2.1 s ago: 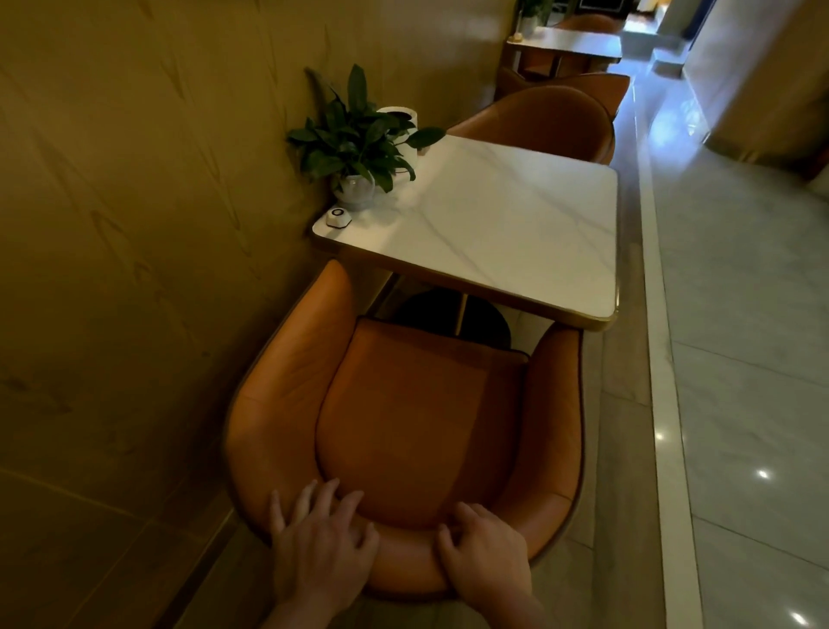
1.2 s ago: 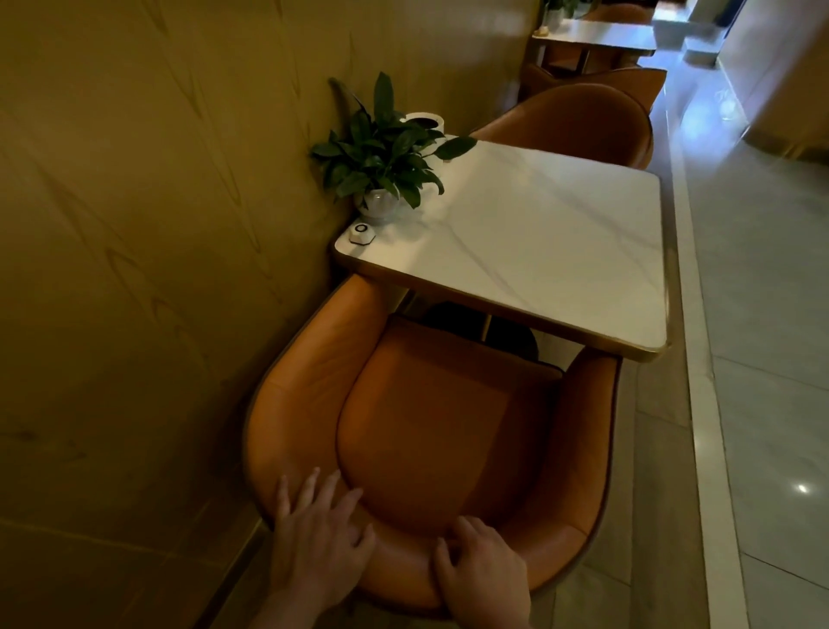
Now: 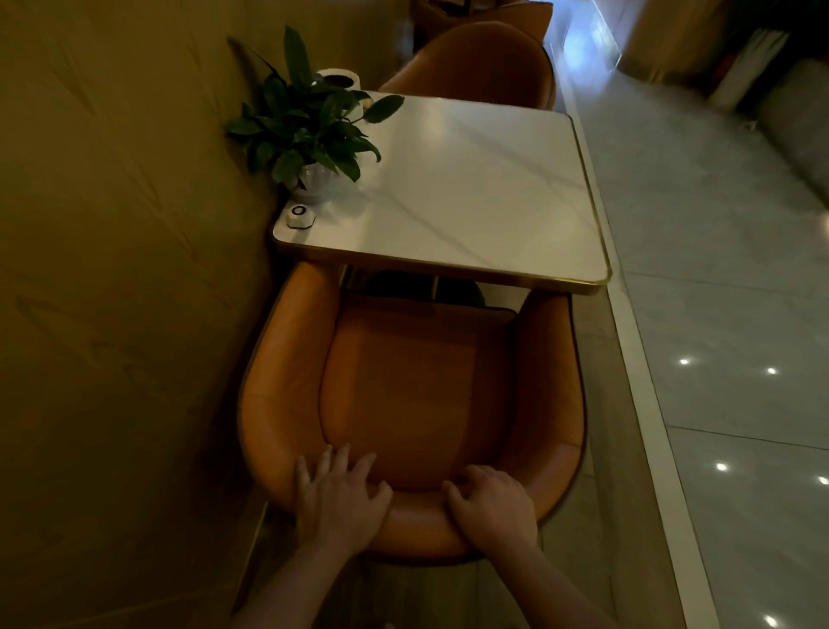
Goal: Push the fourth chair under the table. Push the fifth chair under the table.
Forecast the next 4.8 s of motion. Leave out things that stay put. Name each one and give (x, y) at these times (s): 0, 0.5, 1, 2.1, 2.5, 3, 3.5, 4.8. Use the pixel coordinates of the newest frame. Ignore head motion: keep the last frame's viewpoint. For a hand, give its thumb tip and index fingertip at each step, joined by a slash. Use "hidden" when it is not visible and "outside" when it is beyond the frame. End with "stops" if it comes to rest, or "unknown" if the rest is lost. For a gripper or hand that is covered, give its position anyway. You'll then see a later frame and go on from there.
orange leather tub chair: (414, 409) (414, 407) (413, 407) (412, 409) (412, 410) (413, 408) (412, 411) (409, 335)
left hand: (386, 478)/(370, 447) (386, 473)/(368, 440) (382, 472)/(367, 440) (379, 484)/(366, 458) (383, 493)/(369, 462) (382, 490)/(364, 450) (383, 486)/(363, 448) (758, 252)/(724, 211)
right hand: (447, 478)/(458, 485) (446, 473)/(458, 480) (439, 475)/(453, 484) (439, 485)/(450, 468) (445, 489)/(458, 492) (443, 489)/(458, 498) (448, 485)/(457, 480) (784, 279)/(769, 266)

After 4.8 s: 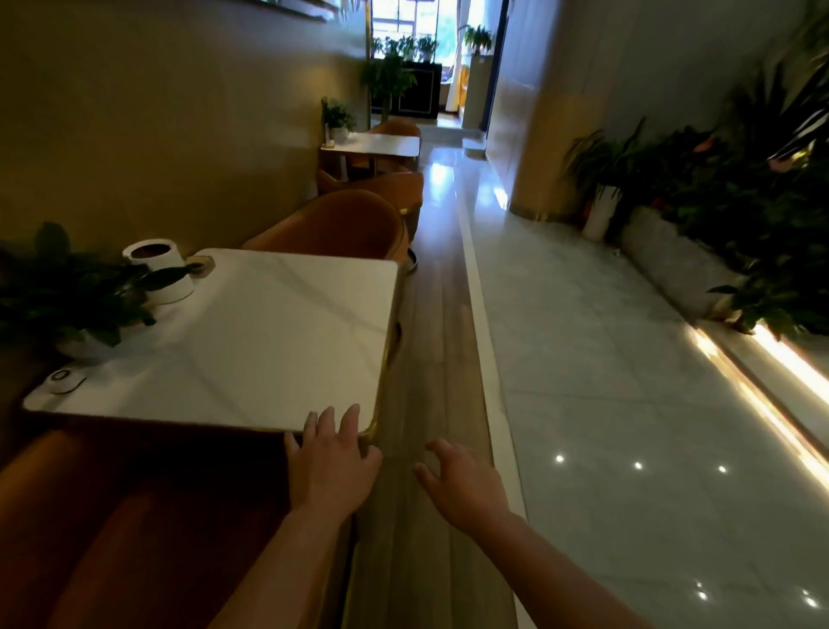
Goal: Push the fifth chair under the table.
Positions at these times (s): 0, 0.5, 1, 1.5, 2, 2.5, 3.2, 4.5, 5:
orange leather tub chair: (337, 228) (337, 228) (337, 228) (337, 228) (337, 228) (337, 228) (337, 228) (350, 243) (346, 245)
left hand: (378, 431)/(355, 390) (421, 316)/(398, 289) (454, 253)/(434, 236) (446, 220)/(429, 208) (416, 197)/(400, 188) (393, 189)/(376, 184) (377, 194)/(362, 192) (389, 211)/(384, 222) (379, 210)/(380, 222)
right hand: (411, 456)/(421, 436) (443, 319)/(447, 308) (477, 249)/(473, 242) (465, 212)/(461, 209) (434, 187)/(430, 187) (400, 177)/(391, 178) (369, 185)/(358, 188) (374, 204)/(372, 205) (363, 201)/(362, 204)

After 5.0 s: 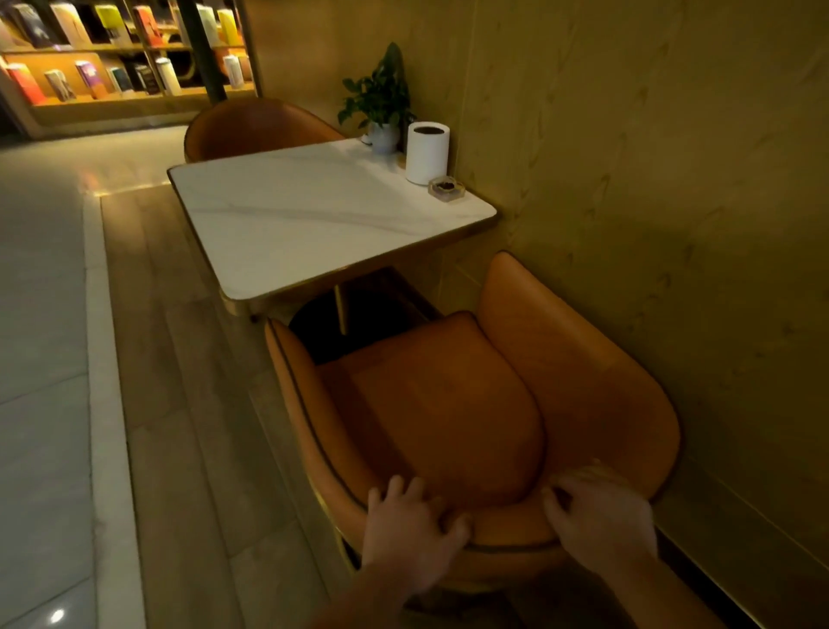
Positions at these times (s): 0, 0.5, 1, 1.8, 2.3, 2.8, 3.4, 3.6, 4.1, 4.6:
orange leather tub chair: (460, 415) (454, 421) (463, 416) (476, 371) (475, 345) (480, 336) (496, 323) (499, 321) (501, 318) (512, 312)
left hand: (468, 516)/(445, 513) (464, 512)/(449, 509) (486, 488)/(464, 477) (495, 426)/(477, 412) (479, 399)/(467, 396) (479, 403)/(464, 409) (515, 381)/(484, 394) (515, 379)/(485, 393) (519, 381)/(485, 396) (489, 376)/(456, 377)
right hand: (541, 486)/(545, 495) (535, 480)/(546, 491) (551, 440)/(551, 436) (546, 382)/(548, 385) (526, 359)/(527, 361) (534, 369)/(542, 382) (551, 347)/(554, 360) (547, 343)/(546, 352) (548, 354)/(554, 359) (535, 348)/(528, 341)

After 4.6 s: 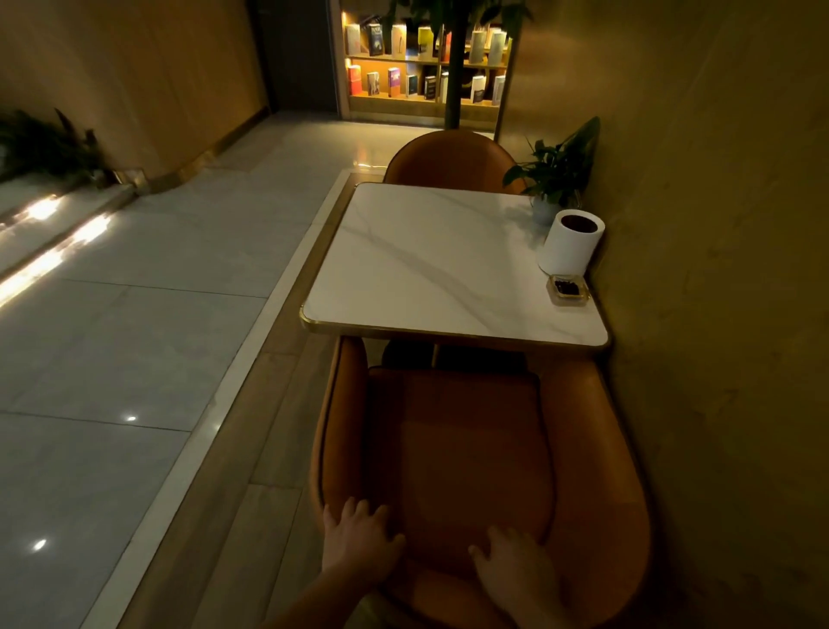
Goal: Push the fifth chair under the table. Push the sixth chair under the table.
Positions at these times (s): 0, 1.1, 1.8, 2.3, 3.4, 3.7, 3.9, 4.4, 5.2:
orange leather tub chair: (473, 480) (293, 423) hidden hidden hidden hidden hidden hidden hidden
left hand: (399, 525)/(387, 499) (42, 506)/(7, 478) outside outside outside outside outside outside unknown
right hand: (468, 534)/(485, 518) (82, 458)/(116, 428) outside outside unknown

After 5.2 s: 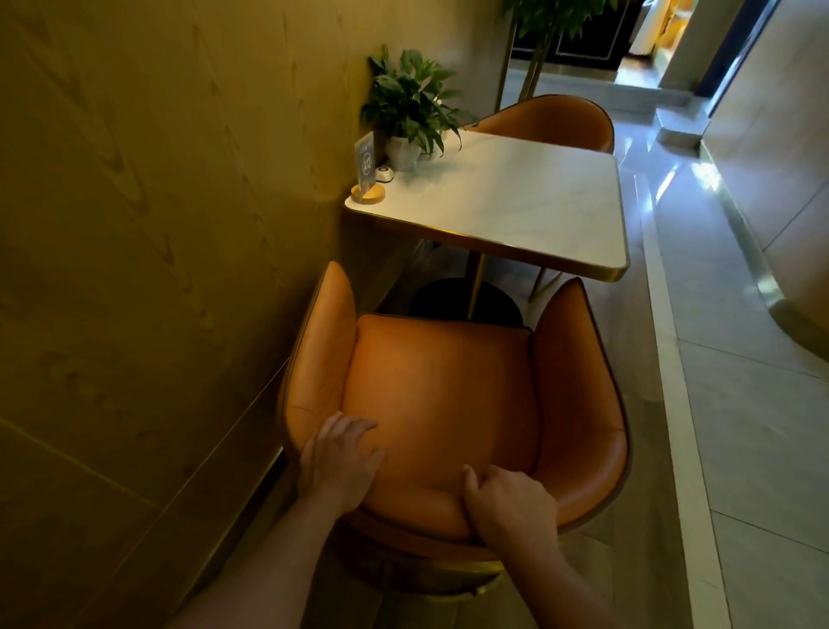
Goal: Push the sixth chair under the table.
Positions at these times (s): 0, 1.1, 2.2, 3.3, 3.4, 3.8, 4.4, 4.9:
orange leather tub chair: (451, 415) (450, 383) (432, 348) (438, 356) (437, 355) (434, 357) (430, 360) (426, 359)
left hand: (381, 441)/(374, 414) (392, 405)/(382, 386) (366, 355)/(357, 346) (372, 362)/(368, 345) (373, 361)/(367, 345) (372, 368)/(364, 368) (368, 367)/(360, 361) (370, 364)/(364, 350)
right hand: (465, 457)/(483, 494) (461, 412)/(477, 440) (425, 365)/(437, 384) (438, 368)/(451, 375) (436, 367)/(451, 369) (428, 367)/(452, 361) (424, 375)/(445, 372) (424, 375)/(446, 378)

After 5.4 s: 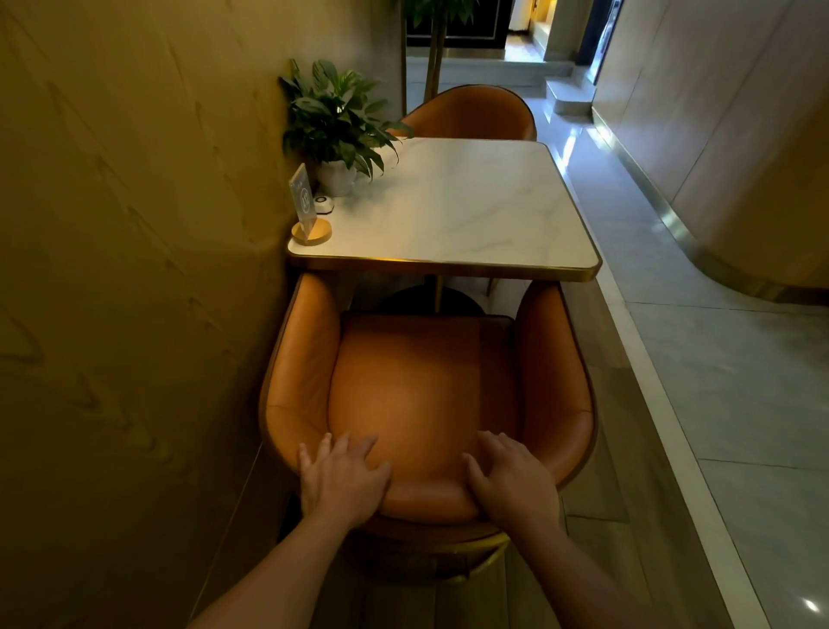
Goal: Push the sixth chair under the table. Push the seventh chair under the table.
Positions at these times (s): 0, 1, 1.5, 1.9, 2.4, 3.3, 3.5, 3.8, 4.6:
left hand: (388, 455)/(372, 430) (400, 442)/(377, 405) (493, 439)/(463, 373) (559, 401)/(526, 332) (623, 304)/(598, 274) (713, 188)/(689, 174) (717, 166)/(694, 151) (692, 141)/(672, 129) (623, 86)/(607, 81)
right hand: (465, 450)/(480, 423) (468, 449)/(486, 432) (584, 440)/(587, 395) (653, 391)/(650, 346) (676, 314)/(671, 292) (751, 185)/(744, 171) (748, 161)/(740, 149) (711, 136)/(704, 127) (630, 83)/(624, 81)

